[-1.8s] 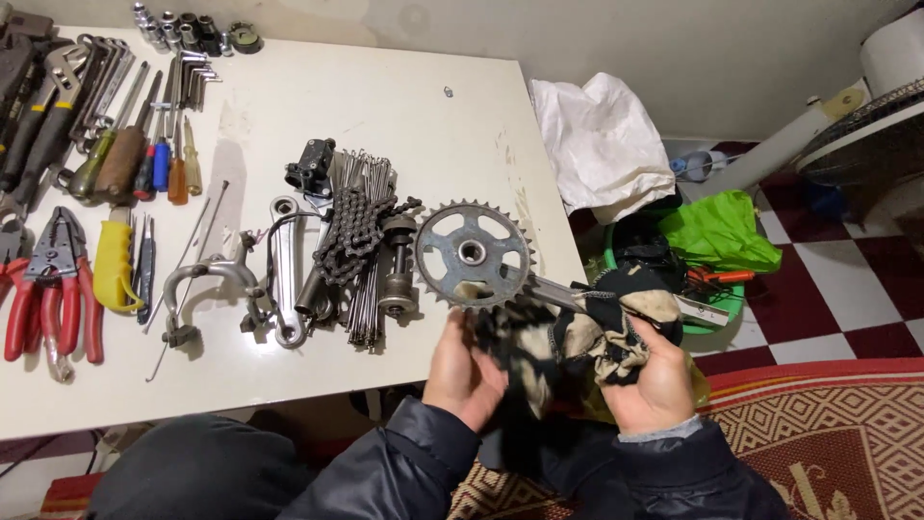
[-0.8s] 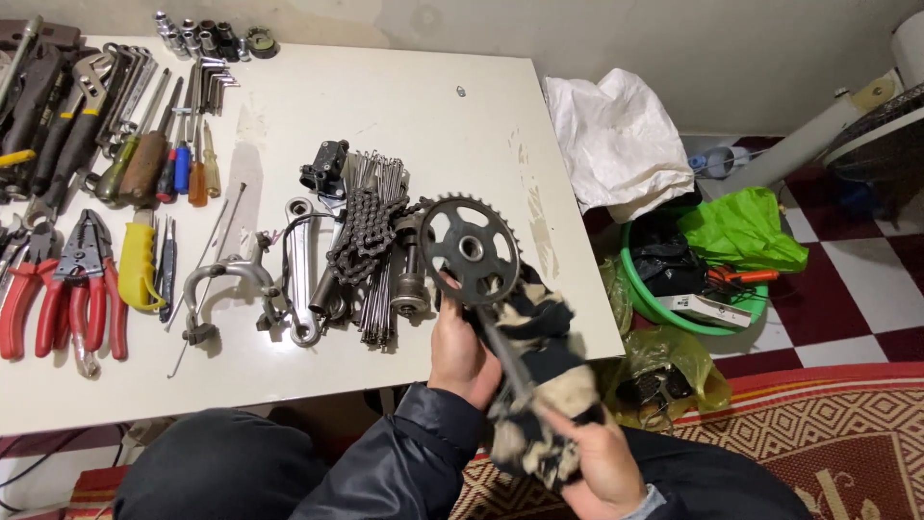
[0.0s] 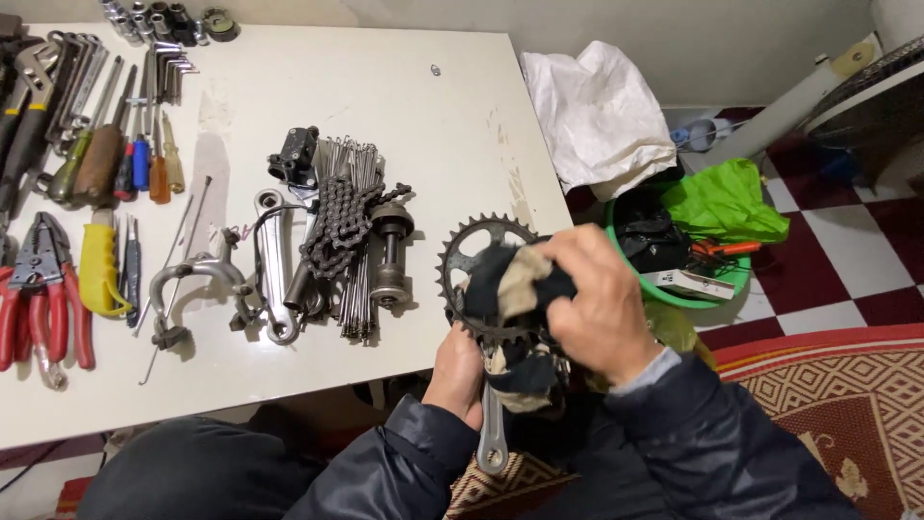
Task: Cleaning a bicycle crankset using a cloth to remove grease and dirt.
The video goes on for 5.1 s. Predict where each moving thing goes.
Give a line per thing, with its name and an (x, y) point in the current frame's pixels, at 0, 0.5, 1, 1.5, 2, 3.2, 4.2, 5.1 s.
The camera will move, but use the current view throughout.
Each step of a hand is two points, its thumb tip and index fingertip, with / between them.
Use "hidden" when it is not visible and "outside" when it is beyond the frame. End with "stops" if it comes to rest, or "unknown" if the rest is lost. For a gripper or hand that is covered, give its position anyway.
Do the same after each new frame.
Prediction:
bicycle crankset with chainring: (491, 311) (493, 308) (489, 307) (485, 301) (485, 245) (466, 300) (485, 287) (470, 279)
black and beige cloth: (517, 283) (511, 256) (496, 243) (465, 245) (455, 284) (479, 262) (523, 263) (505, 264)
black and beige cloth: (525, 376) (522, 371) (524, 371) (528, 367) (511, 381) (503, 372) (513, 369) (499, 354)
left hand: (481, 297)/(506, 286) (481, 292)/(504, 287) (484, 277)/(510, 276) (487, 299)/(505, 296) (463, 292)/(498, 300) (472, 288)/(490, 278) (453, 285)/(471, 268) (446, 281)/(472, 259)
right hand: (573, 302)/(536, 258) (568, 281)/(534, 235) (537, 247)/(511, 222) (521, 261)/(484, 224) (506, 308)/(468, 275) (472, 255)/(470, 249) (508, 224)/(507, 218) (496, 258)/(495, 251)

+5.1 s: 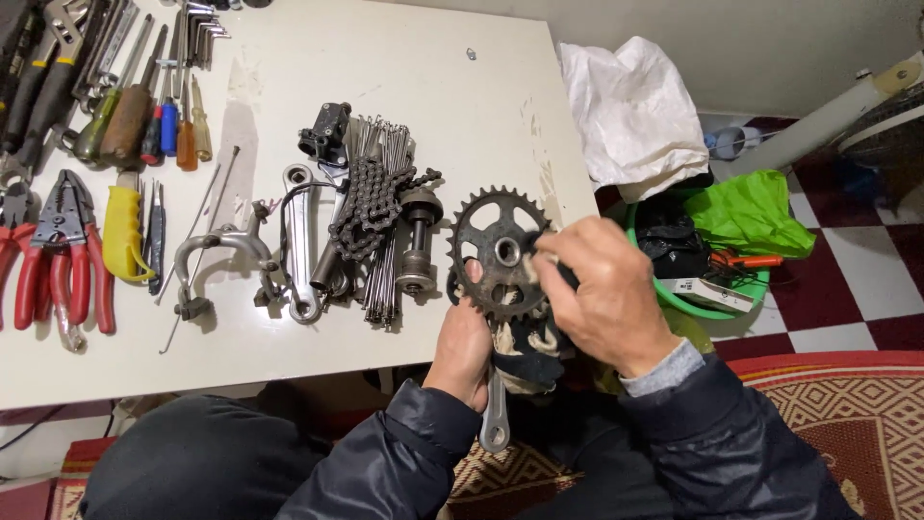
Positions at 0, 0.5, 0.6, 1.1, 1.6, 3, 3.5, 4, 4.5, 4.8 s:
bicycle crankset with chainring: (504, 274) (495, 262) (499, 276) (505, 277) (498, 275) (509, 239) (519, 283) (506, 287) (525, 285) (518, 310)
black and beige cloth: (546, 263) (493, 296) (508, 304) (587, 228) (600, 206) (500, 272) (578, 187) (522, 269) (574, 199) (507, 236)
black and beige cloth: (528, 354) (516, 372) (518, 368) (528, 362) (522, 361) (539, 368) (539, 374) (533, 366) (539, 373) (545, 387)
left hand: (481, 275)/(506, 254) (467, 275)/(493, 261) (468, 276)/(493, 263) (481, 267)/(524, 270) (469, 314)/(487, 299) (490, 278)/(522, 281) (490, 271)/(538, 282) (497, 269)/(534, 274) (496, 284)/(522, 271) (502, 356)/(497, 337)
right hand: (537, 255)/(537, 249) (483, 304)/(477, 296) (508, 308)/(502, 303) (614, 202)/(608, 182) (615, 172)/(605, 171) (523, 267)/(515, 254) (619, 175)/(617, 163) (550, 316)/(530, 251) (594, 213)/(589, 202) (522, 239)/(520, 221)

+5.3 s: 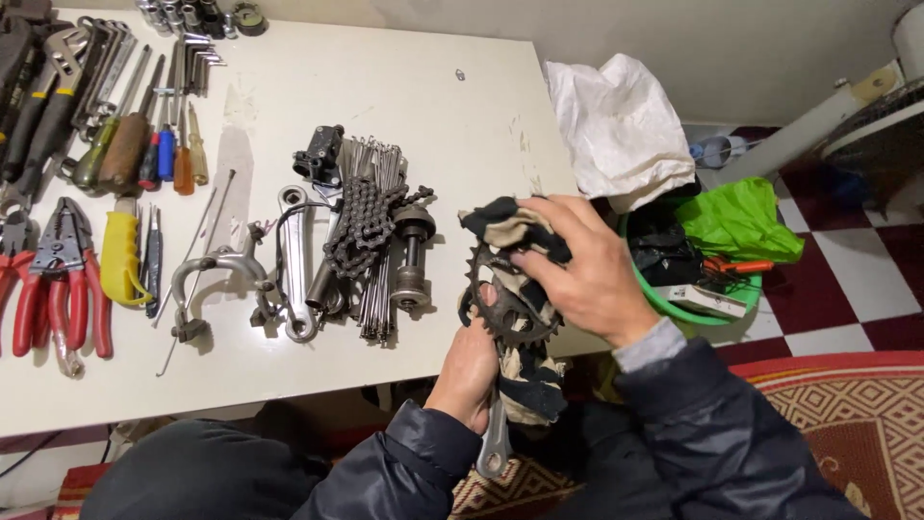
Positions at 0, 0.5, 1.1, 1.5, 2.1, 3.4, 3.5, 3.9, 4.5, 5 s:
bicycle crankset with chainring: (511, 306) (504, 286) (499, 285) (501, 295) (508, 292) (470, 280) (475, 280) (481, 281) (513, 246) (528, 225)
black and beige cloth: (514, 238) (579, 215) (581, 204) (499, 233) (557, 231) (589, 221) (553, 227) (587, 210) (596, 210) (611, 211)
black and beige cloth: (531, 387) (522, 374) (519, 374) (522, 378) (518, 381) (516, 358) (518, 362) (519, 361) (542, 369) (526, 363)
left hand: (499, 299)/(515, 276) (485, 284)/(526, 279) (471, 294)/(504, 283) (487, 288)/(527, 301) (466, 277)/(509, 289) (472, 276)/(499, 293) (474, 276)/(500, 294) (479, 279)/(500, 297) (488, 278)/(501, 299) (494, 299)/(515, 285)
right hand: (520, 254)/(521, 204) (576, 216)/(569, 188) (570, 207)/(578, 198) (523, 247)/(518, 220) (546, 254)/(535, 215) (584, 203)/(569, 197) (537, 249)/(539, 213) (560, 204)/(572, 174) (551, 222)/(572, 193) (586, 218)/(590, 193)

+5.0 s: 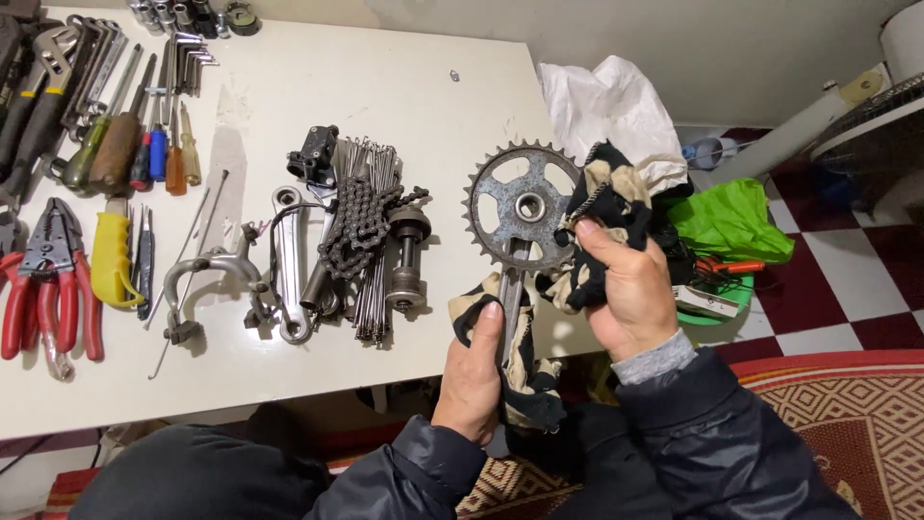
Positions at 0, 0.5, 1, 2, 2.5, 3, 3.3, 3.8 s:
bicycle crankset with chainring: (524, 231) (516, 229) (518, 215) (534, 194) (534, 259) (523, 238) (525, 235) (559, 247)
black and beige cloth: (606, 217) (606, 224) (507, 266) (503, 236) (543, 222) (578, 224) (639, 200) (634, 211)
black and beige cloth: (523, 368) (519, 366) (510, 367) (483, 322) (498, 315) (547, 359) (516, 346) (521, 341)
left hand: (491, 305)/(512, 291) (483, 304)/(506, 296) (484, 303)/(496, 283) (498, 313)/(512, 323) (497, 362)/(513, 311) (542, 337)/(540, 327) (527, 342)/(518, 334) (545, 347)/(537, 344)
right hand: (582, 224)/(585, 199) (582, 232)/(593, 181) (538, 300)/(528, 255) (518, 247)/(526, 205) (544, 242)/(567, 180) (568, 231)/(591, 192) (634, 188)/(640, 177) (624, 209)/(631, 179)

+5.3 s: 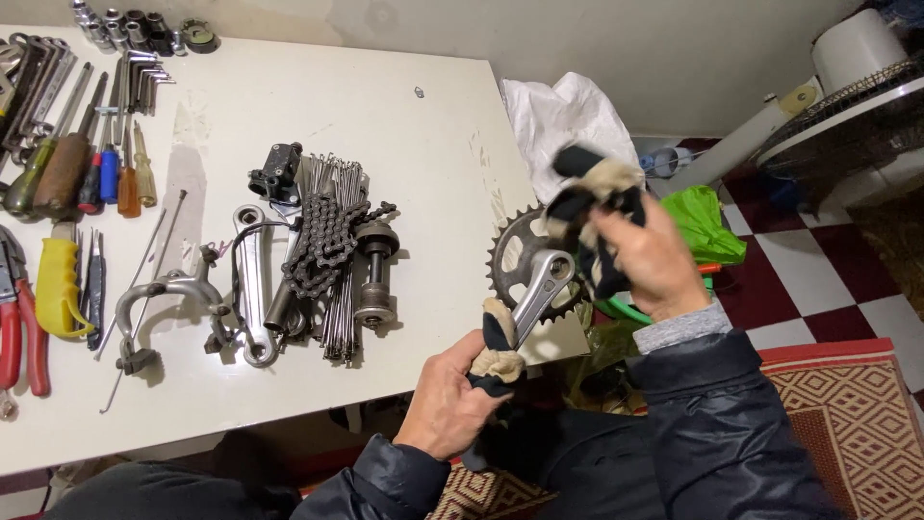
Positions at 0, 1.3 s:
bicycle crankset with chainring: (546, 279) (459, 249)
black and beige cloth: (595, 205) (533, 282)
black and beige cloth: (497, 354) (464, 336)
left hand: (518, 371)/(525, 345) (479, 346)/(467, 335)
right hand: (589, 208)/(575, 190) (451, 280)/(476, 298)

